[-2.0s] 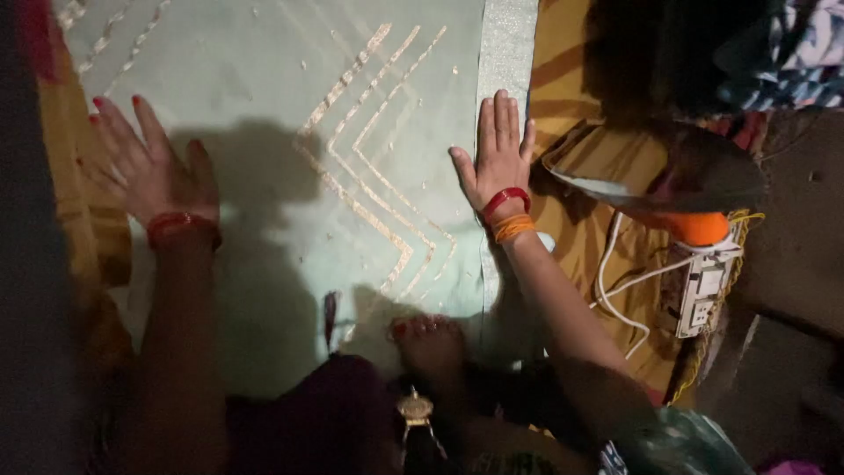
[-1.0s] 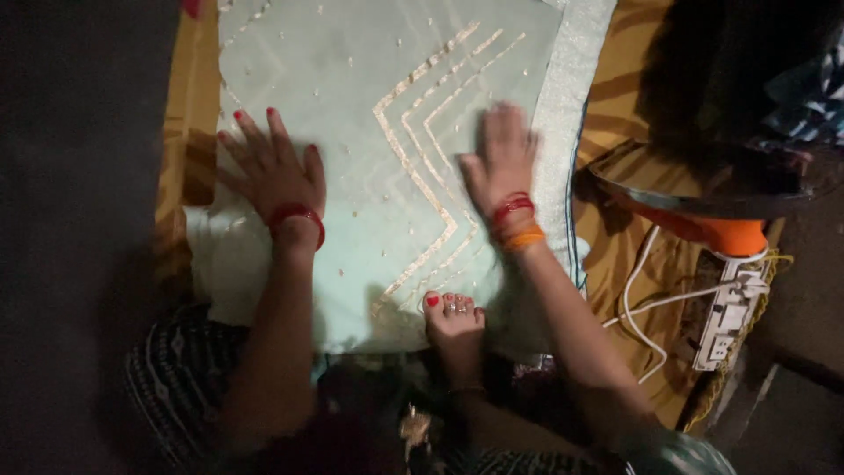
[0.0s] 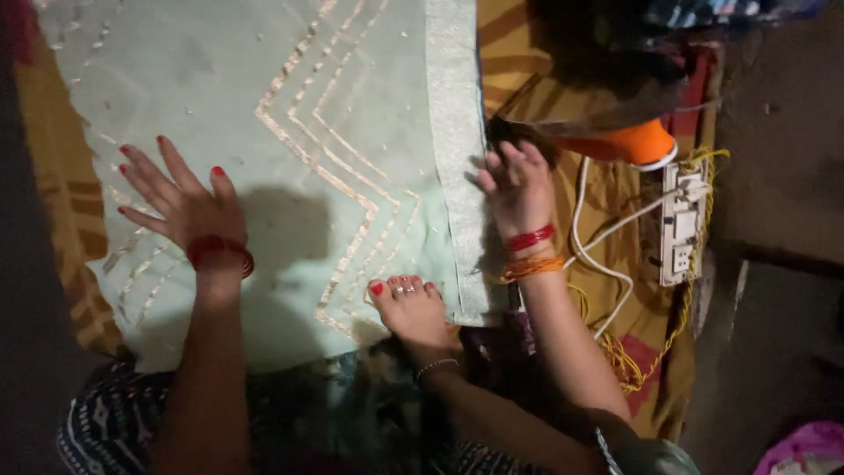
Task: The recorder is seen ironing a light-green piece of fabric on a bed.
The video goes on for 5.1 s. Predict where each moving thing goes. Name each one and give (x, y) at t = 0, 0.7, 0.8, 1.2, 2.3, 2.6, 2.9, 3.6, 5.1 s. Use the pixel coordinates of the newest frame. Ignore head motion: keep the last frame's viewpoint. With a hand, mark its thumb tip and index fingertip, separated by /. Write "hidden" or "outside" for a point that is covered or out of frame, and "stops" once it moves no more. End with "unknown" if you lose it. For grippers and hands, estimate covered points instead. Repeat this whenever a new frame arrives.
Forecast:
orange and white electric iron: (609, 121) (513, 32) (471, 33) (441, 69) (452, 7) outside (454, 26) outside (352, 59)
left hand: (217, 173)/(157, 141) (263, 178)/(223, 143) (265, 178)/(223, 142) (265, 176)/(225, 142) (266, 178)/(225, 145) (270, 177)/(228, 138) (266, 178)/(224, 144) (268, 175)/(228, 139) (264, 183)/(225, 146)
right hand: (522, 157)/(526, 142) (542, 56)/(558, 40) (507, 15)/(519, 1) (462, 43)/(474, 56) outside outside outside outside (352, 80)/(382, 47)

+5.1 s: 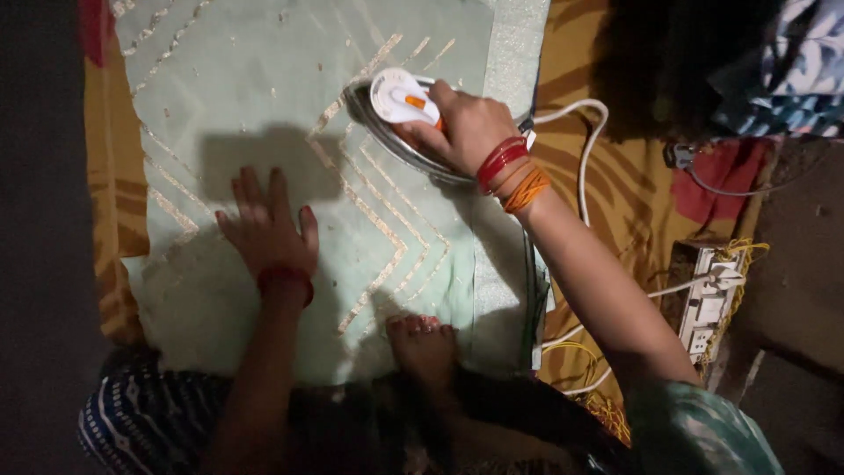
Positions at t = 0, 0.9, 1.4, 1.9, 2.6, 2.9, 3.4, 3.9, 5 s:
orange and white electric iron: (422, 121) (379, 154) (314, 87) (390, 176) (324, 188) (301, 165) (292, 152) (277, 118) (264, 28)
left hand: (303, 208)/(274, 170) (223, 237)/(188, 199) (223, 236)/(190, 196) (229, 232)/(189, 196) (226, 230)/(183, 196) (229, 230)/(187, 194) (226, 228)/(185, 196) (233, 234)/(193, 195) (281, 169)/(237, 128)
right hand: (406, 130)/(436, 103) (366, 168)/(387, 130) (289, 75)/(322, 42) (392, 203)/(393, 155) (317, 214)/(317, 166) (293, 180)/(300, 136) (269, 160)/(288, 115) (251, 126)/(280, 89) (222, 9)/(273, 17)

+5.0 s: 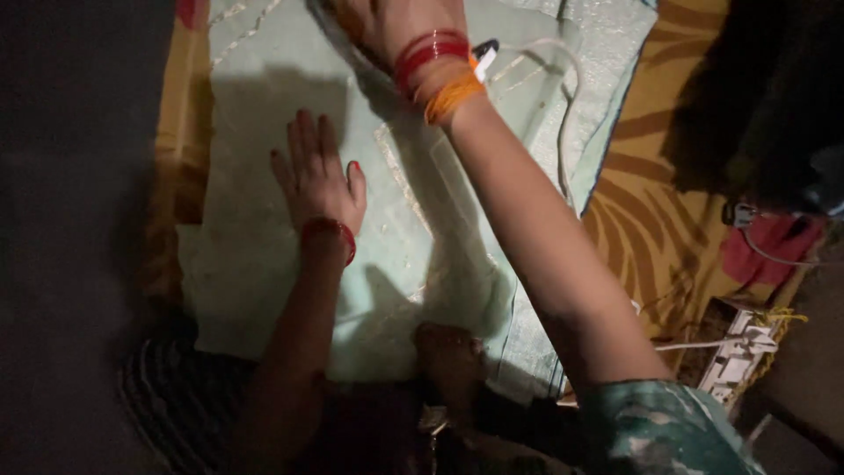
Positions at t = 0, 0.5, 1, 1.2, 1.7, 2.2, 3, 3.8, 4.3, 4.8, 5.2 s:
orange and white electric iron: (369, 26) (397, 109) (344, 26) (391, 71) (450, 61) (474, 108) (487, 86) (505, 136) (506, 140) (569, 153) (576, 155)
white power cord: (563, 145) (563, 145) (563, 145) (563, 145) (563, 145) (563, 145) (563, 145) (660, 191) (638, 230) (656, 258) (774, 232)
left hand: (352, 166)/(319, 119) (352, 169)/(320, 121) (355, 167)/(324, 119) (352, 165)/(321, 119) (354, 160)/(322, 116) (356, 157)/(326, 112) (362, 154)/(331, 113) (518, 153)/(490, 93) (514, 169)/(486, 95) (571, 179)/(571, 100) (532, 167)/(524, 123)
right hand: (335, 3)/(379, 16) (376, 109)/(398, 67) (318, 10)/(357, 7) (367, 62)/(407, 38) (435, 46)/(481, 34) (462, 96)/(499, 82) (481, 65)/(500, 54) (596, 177)/(593, 177) (584, 157)/(601, 160) (619, 206)/(637, 208) (605, 130)/(603, 122)

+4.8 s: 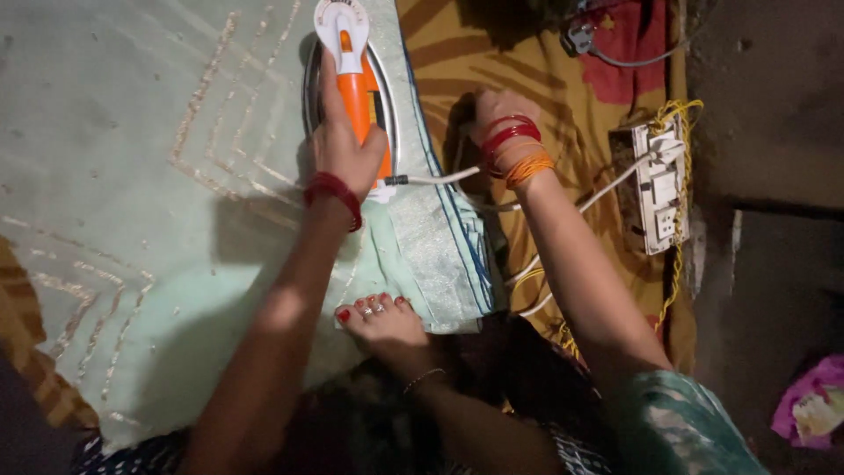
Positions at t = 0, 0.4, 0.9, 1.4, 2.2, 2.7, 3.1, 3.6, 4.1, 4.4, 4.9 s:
orange and white electric iron: (351, 99) (378, 94) (362, 33) (392, 30) (393, 14) (398, 16) (401, 13) (404, 21) (402, 52) (368, 125) (291, 42)
white power cord: (475, 169) (494, 108) stops
left hand: (371, 124)/(315, 43) (339, 128)/(306, 85) (262, 216)/(226, 180) (262, 209)/(230, 172) (262, 208)/(231, 170) (261, 207)/(229, 170) (261, 205)/(230, 166) (261, 202)/(230, 165) (251, 208)/(215, 168) (142, 232)/(84, 206) (145, 231)/(85, 202)
right hand: (465, 122)/(485, 115) (387, 55)/(387, 47) outside outside outside outside outside outside (410, 45)/(419, 22) (385, 130)/(391, 100) (301, 33)/(314, 6)

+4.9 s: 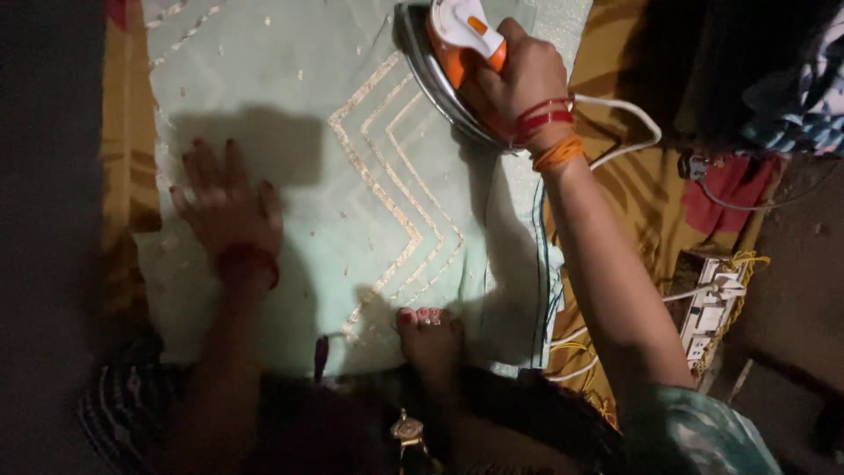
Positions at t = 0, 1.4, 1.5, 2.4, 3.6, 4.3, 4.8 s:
orange and white electric iron: (464, 69) (431, 120) (430, 100) (294, 21) (256, 20) (271, 67) (271, 128)
left hand: (263, 183)/(224, 140) (232, 168)/(162, 116) (232, 170)/(166, 109) (211, 166)/(214, 123) (234, 157)/(219, 120) (230, 158)/(218, 112) (224, 158)/(184, 93)
right hand: (477, 64)/(498, 47) (433, 130)/(454, 100) (419, 98)/(447, 78) outside (237, 11)/(277, 8) (252, 62)/(289, 52) (250, 122)/(290, 102)

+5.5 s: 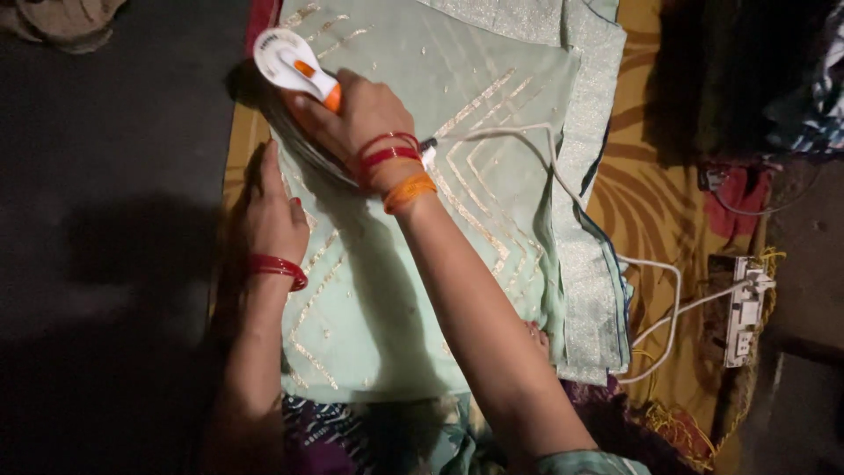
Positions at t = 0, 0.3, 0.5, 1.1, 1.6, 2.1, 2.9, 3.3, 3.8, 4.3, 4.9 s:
orange and white electric iron: (314, 106) (357, 166) (345, 145) (373, 130) (424, 92) (462, 133) (495, 94) (471, 182) (471, 86) (493, 98) (591, 14)
left hand: (291, 201)/(263, 138) (292, 208)/(256, 137) (303, 204)/(264, 140) (285, 215)/(289, 147) (288, 210)/(303, 165) (284, 212)/(298, 171) (289, 207)/(298, 166) (304, 197)/(289, 175) (324, 197)/(313, 153) (379, 15)/outside outside
right hand: (295, 100)/(333, 98) (343, 162)/(377, 155) (335, 137)/(370, 135) (366, 116)/(401, 116) (418, 79)/(454, 75) (463, 116)/(492, 112) (497, 78)/(521, 68) (472, 195)/(495, 166) (473, 102)/(494, 61) (483, 127)/(485, 85) (607, 47)/(622, 6)

